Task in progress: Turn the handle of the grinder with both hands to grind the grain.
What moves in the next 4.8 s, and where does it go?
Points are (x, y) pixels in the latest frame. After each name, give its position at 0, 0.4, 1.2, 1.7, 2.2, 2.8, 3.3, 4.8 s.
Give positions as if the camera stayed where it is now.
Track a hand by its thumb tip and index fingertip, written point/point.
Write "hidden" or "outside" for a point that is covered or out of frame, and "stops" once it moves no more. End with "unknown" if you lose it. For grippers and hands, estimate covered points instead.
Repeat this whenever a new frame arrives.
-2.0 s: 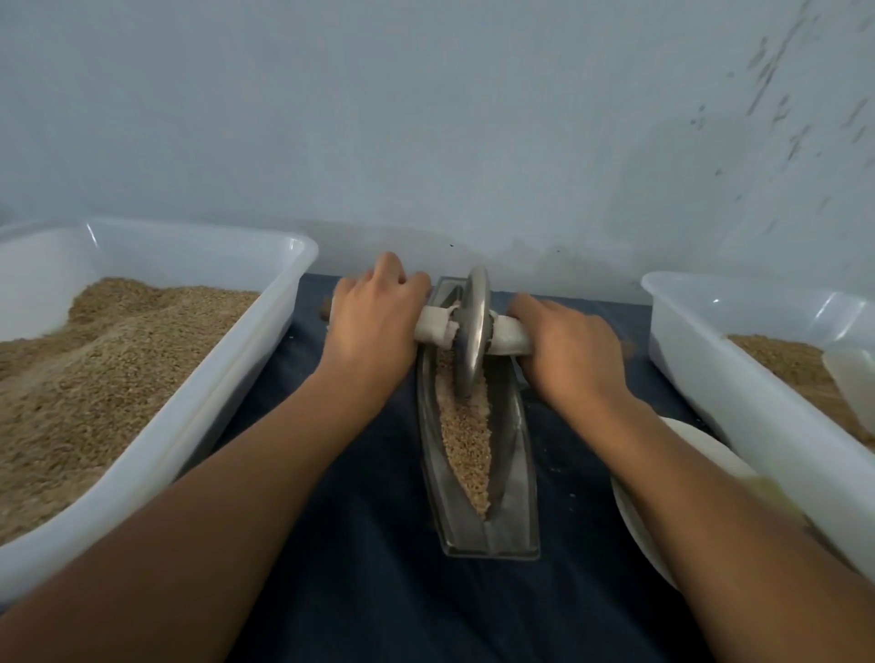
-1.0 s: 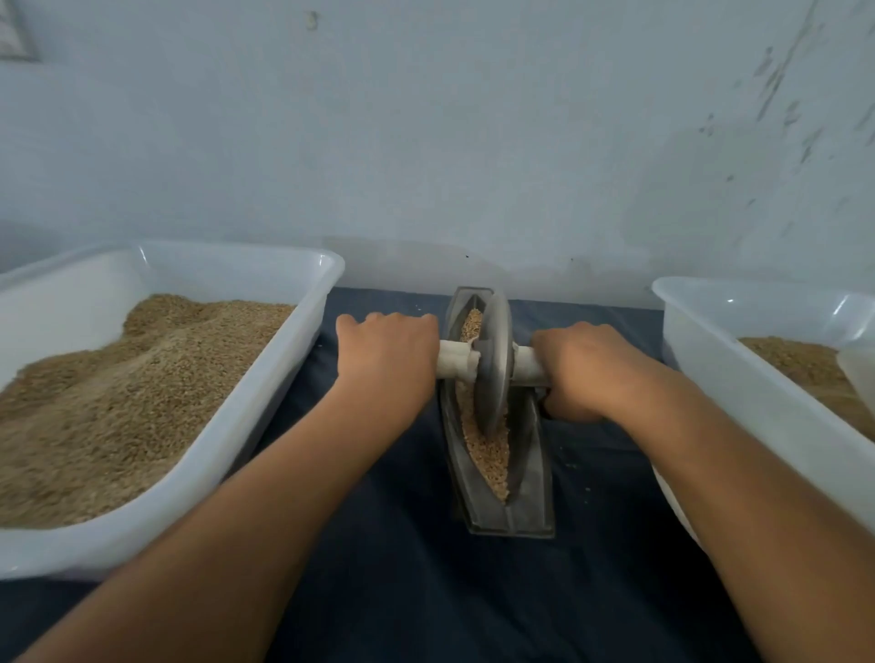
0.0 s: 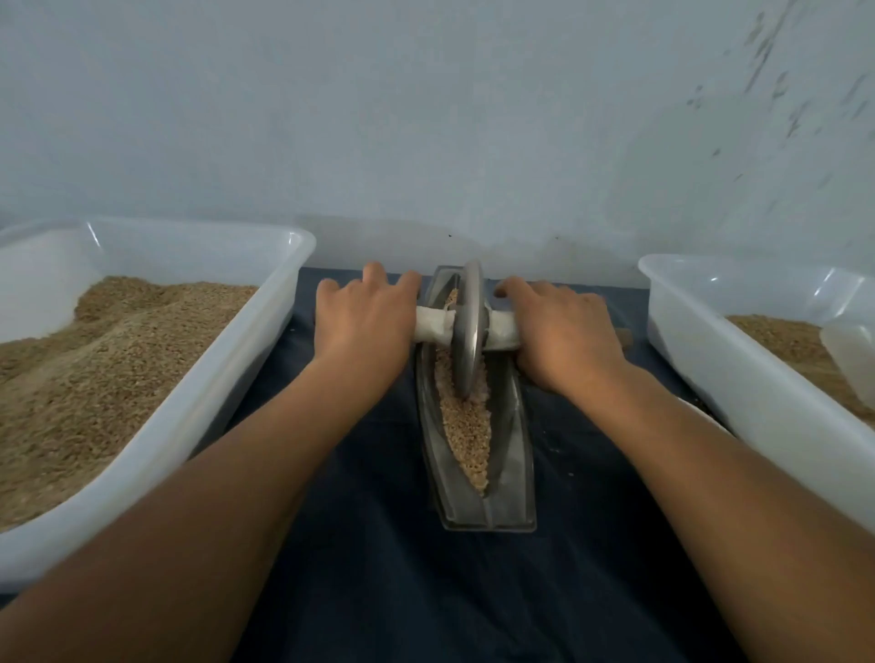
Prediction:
metal grinding wheel with handles: (469, 328) (458, 308) (469, 328) (483, 366) (467, 339) (452, 306) (473, 349) (474, 308)
left hand: (392, 325)/(404, 286) (390, 317)/(401, 284) (390, 323)/(399, 297) (388, 366)/(399, 334) (401, 333)/(406, 315) (397, 313)/(398, 292) (388, 348)/(397, 321) (400, 293)/(409, 281)
right hand: (514, 339)/(502, 288) (523, 305)/(503, 282) (530, 353)/(519, 330) (544, 394)/(543, 371) (519, 353)/(516, 333) (507, 306)/(496, 277) (530, 364)/(529, 348) (506, 345)/(486, 273)

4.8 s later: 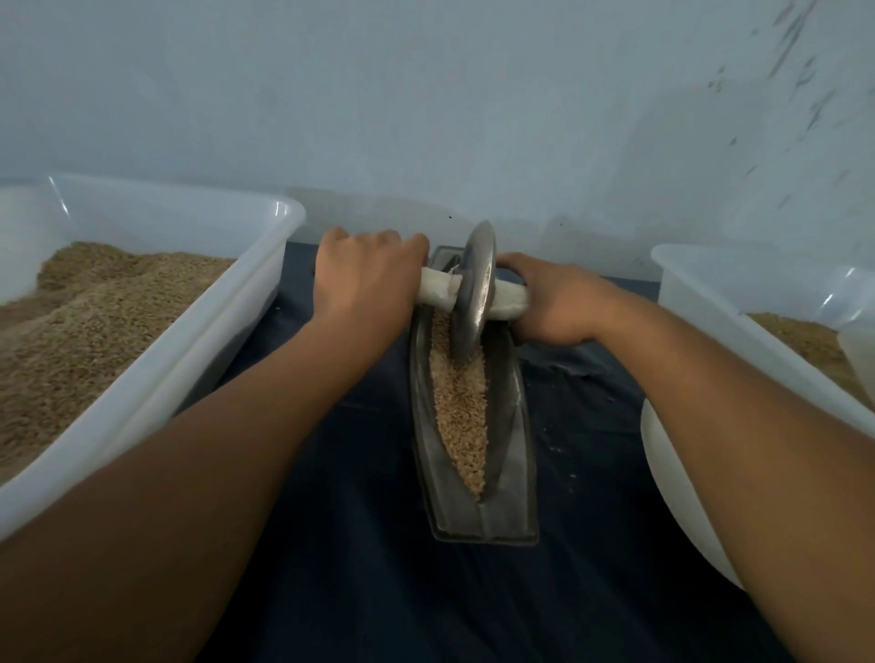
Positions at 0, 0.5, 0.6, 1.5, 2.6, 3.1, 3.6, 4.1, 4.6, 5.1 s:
metal grinding wheel with handles: (473, 293) (470, 322) (474, 332) (475, 311) (476, 334) (477, 344) (466, 300) (472, 306) (471, 346) (474, 350)
left hand: (394, 273)/(405, 260) (389, 310)/(396, 291) (388, 321)/(395, 300) (390, 285)/(399, 272) (383, 324)/(395, 299) (374, 343)/(393, 307) (390, 290)/(397, 268) (390, 297)/(399, 272) (373, 351)/(384, 321) (376, 357)/(384, 325)
right hand: (505, 334)/(487, 256) (515, 347)/(506, 288) (520, 356)/(517, 304) (528, 342)/(493, 261) (522, 367)/(509, 311) (525, 375)/(512, 274) (514, 328)/(491, 237) (514, 334)/(495, 261) (530, 363)/(528, 332) (535, 364)/(532, 335)

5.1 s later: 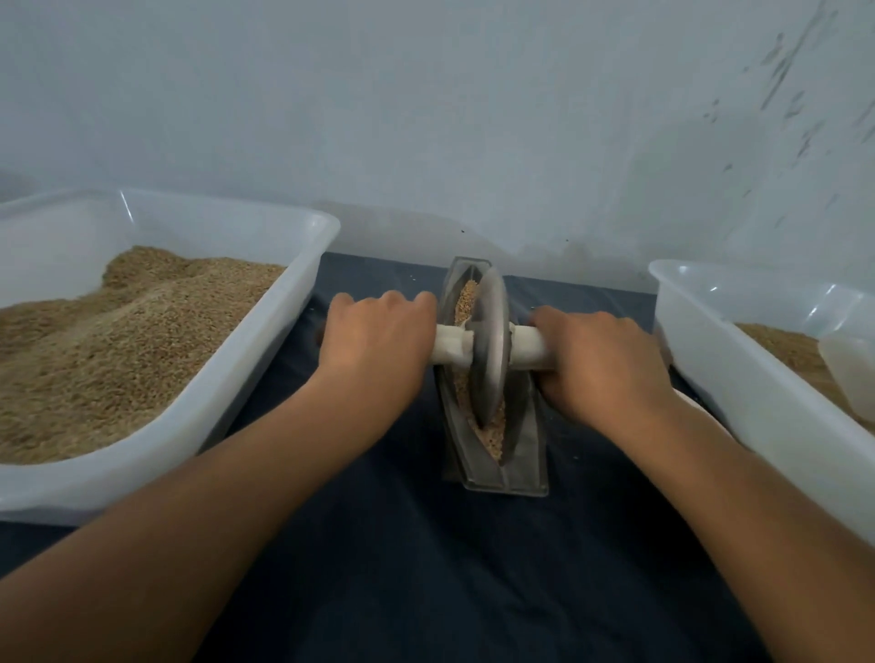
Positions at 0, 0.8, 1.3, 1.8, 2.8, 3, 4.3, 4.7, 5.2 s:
metal grinding wheel with handles: (491, 346) (483, 299) (491, 322) (494, 345) (499, 348) (504, 341) (493, 334) (487, 318) (490, 316)
left hand: (405, 351)/(414, 322) (412, 289)/(421, 277) (411, 308)/(424, 285) (409, 336)/(422, 317) (407, 338)/(425, 321) (405, 328)/(422, 315) (416, 331)/(425, 308) (417, 306)/(422, 293) (418, 309)/(427, 287)
right hand: (545, 360)/(542, 334) (514, 312)/(500, 262) (531, 345)/(512, 295) (536, 356)/(508, 324) (558, 367)/(528, 338) (564, 361)/(532, 329) (526, 354)/(511, 309) (521, 335)/(507, 285) (523, 338)/(513, 280)

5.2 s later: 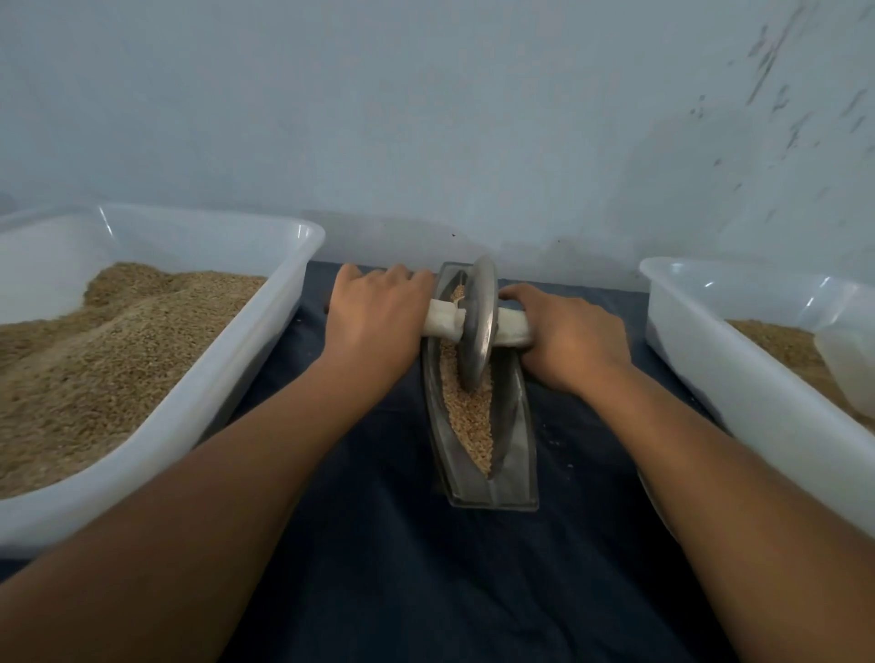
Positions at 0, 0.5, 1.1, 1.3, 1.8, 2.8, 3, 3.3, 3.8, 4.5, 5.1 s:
metal grinding wheel with handles: (479, 323) (484, 342) (482, 356) (484, 356) (477, 338) (474, 303) (478, 312) (477, 329) (477, 345) stops
left hand: (405, 318)/(414, 296) (396, 340)/(410, 314) (389, 364)/(403, 332) (393, 365)/(405, 334) (397, 330)/(406, 317) (404, 286)/(409, 279) (403, 295)/(412, 287) (401, 323)/(410, 302) (385, 339)/(403, 321) stops
right hand: (514, 344)/(501, 285) (524, 363)/(505, 314) (536, 377)/(503, 327) (531, 379)/(515, 331) (517, 357)/(513, 320) (515, 319)/(500, 267) (517, 335)/(508, 279) (515, 346)/(507, 291) (534, 358)/(510, 312) (541, 364)/(514, 325) (535, 363)/(514, 330)

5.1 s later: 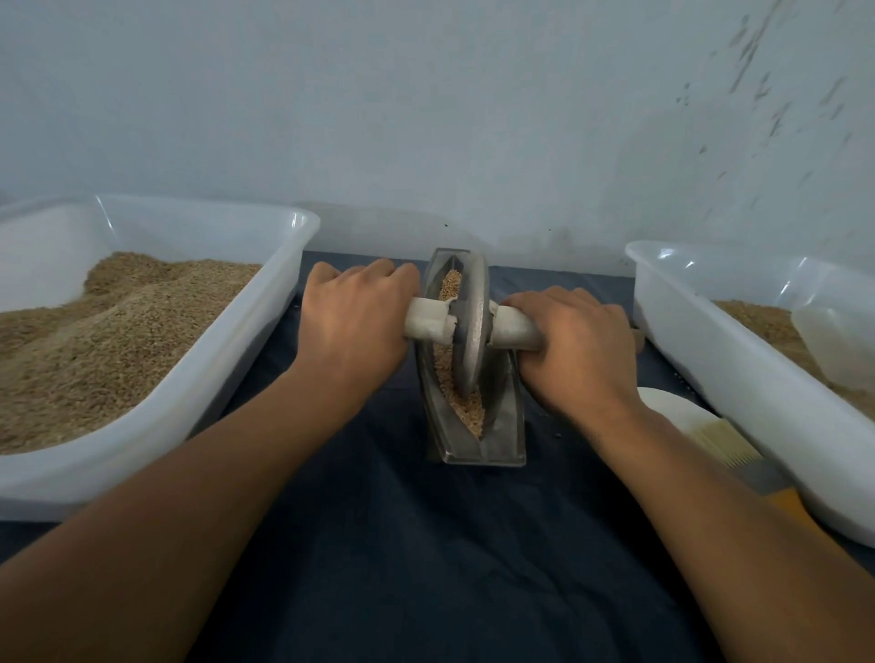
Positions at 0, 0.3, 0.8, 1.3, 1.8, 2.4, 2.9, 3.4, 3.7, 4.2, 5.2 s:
metal grinding wheel with handles: (472, 323) (466, 320) (473, 310) (469, 293) (468, 303) (470, 323) (473, 331) (480, 336) (480, 336) (481, 337) (467, 298)
left hand: (386, 319)/(398, 302) (381, 323)/(394, 304) (401, 298)/(405, 293) (403, 277)/(401, 275) (392, 299)/(396, 284) (388, 329)/(394, 304) (387, 332)/(394, 309) (382, 331)/(392, 313) (390, 336)/(393, 311) (391, 340)/(395, 308) (392, 312)/(399, 275)
right hand: (526, 339)/(505, 308) (517, 333)/(502, 302) (514, 328)/(502, 295) (509, 311)/(490, 264) (504, 321)/(498, 263) (524, 349)/(514, 287) (538, 361)/(522, 314) (536, 365)/(521, 322) (543, 364)/(521, 320) (543, 361)/(525, 319) (501, 318)/(496, 276)

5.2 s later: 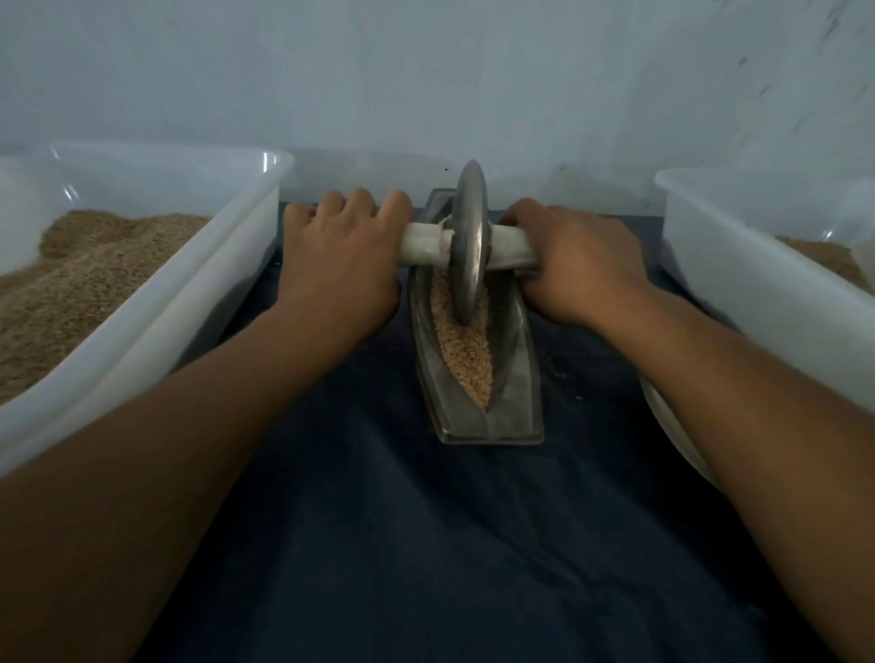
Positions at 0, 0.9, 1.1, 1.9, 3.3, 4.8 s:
metal grinding wheel with handles: (469, 245) (472, 231) (473, 239) (478, 273) (486, 257) (471, 253)
left hand: (381, 265)/(387, 219) (394, 235)/(388, 206) (382, 242)/(384, 213) (386, 282)/(377, 253) (379, 272)/(393, 236) (378, 265)/(382, 238)
right hand: (509, 267)/(502, 217) (515, 253)/(504, 214) (514, 263)/(511, 226) (528, 291)/(531, 258) (576, 280)/(537, 230) (524, 265)/(518, 239)

